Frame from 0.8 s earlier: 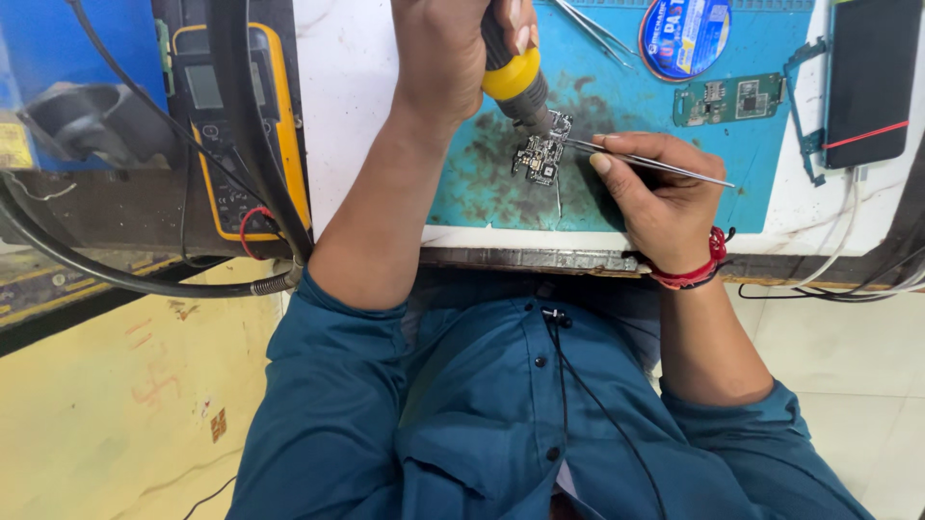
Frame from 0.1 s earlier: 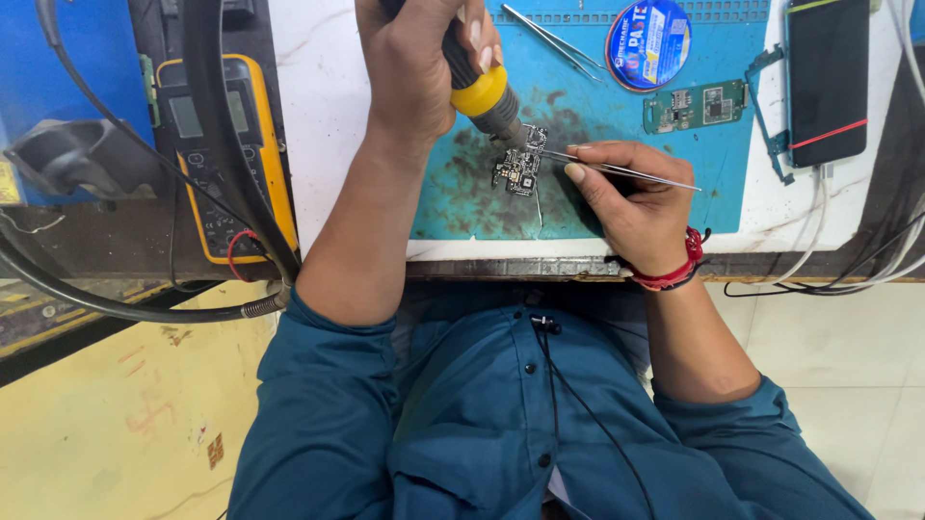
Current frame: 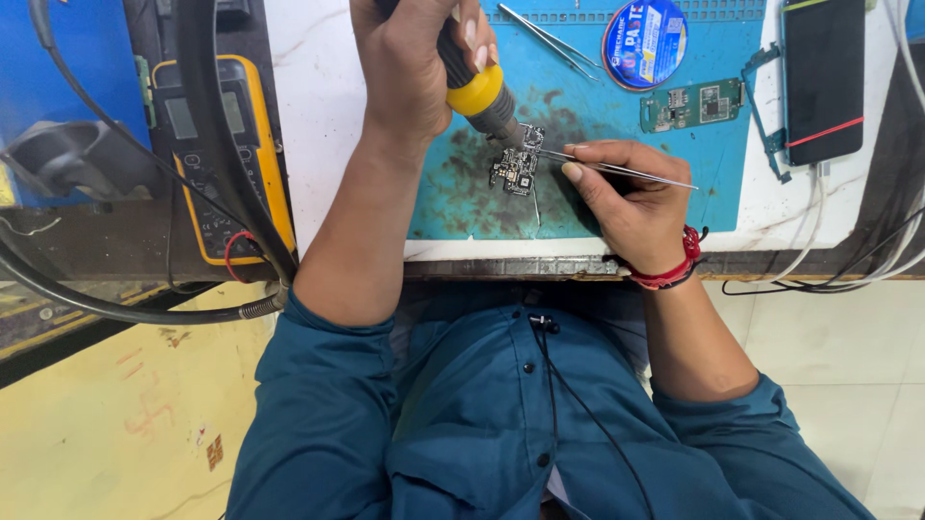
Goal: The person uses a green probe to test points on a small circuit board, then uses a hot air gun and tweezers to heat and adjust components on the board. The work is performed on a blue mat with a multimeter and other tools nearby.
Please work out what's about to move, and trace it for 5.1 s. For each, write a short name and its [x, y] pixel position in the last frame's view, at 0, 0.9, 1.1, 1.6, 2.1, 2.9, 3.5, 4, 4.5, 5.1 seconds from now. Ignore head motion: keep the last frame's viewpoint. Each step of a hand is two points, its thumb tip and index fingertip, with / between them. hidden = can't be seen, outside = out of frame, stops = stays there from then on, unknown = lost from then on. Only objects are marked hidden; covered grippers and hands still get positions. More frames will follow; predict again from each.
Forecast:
black and yellow hot air gun: [458, 64] [446, 46] [447, 47] stops
left hand: outside/[462, 13] outside/[446, 8] outside/[450, 6] outside outside outside outside/[452, 0] outside outside outside

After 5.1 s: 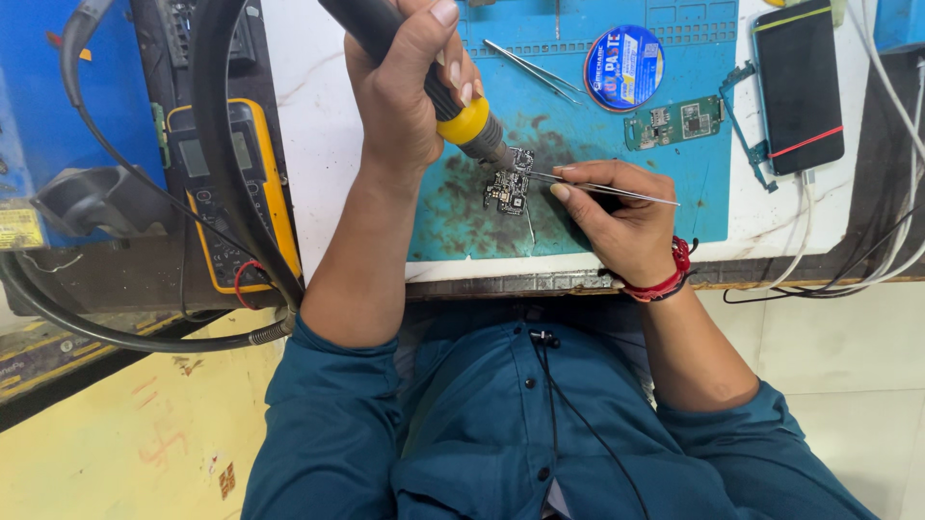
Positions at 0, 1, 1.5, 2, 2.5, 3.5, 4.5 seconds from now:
left hand: [445, 2]/[445, 31] [447, 1]/[441, 43] [449, 2]/[443, 48] [449, 1]/[444, 52] [448, 2]/[454, 36] [449, 10]/[449, 47] [447, 3]/[448, 46]
right hand: [560, 190]/[564, 173] [559, 190]/[563, 174] [559, 190]/[563, 174] [561, 190]/[565, 173] [559, 191]/[561, 175] [563, 189]/[566, 173] [579, 174]/[584, 158]

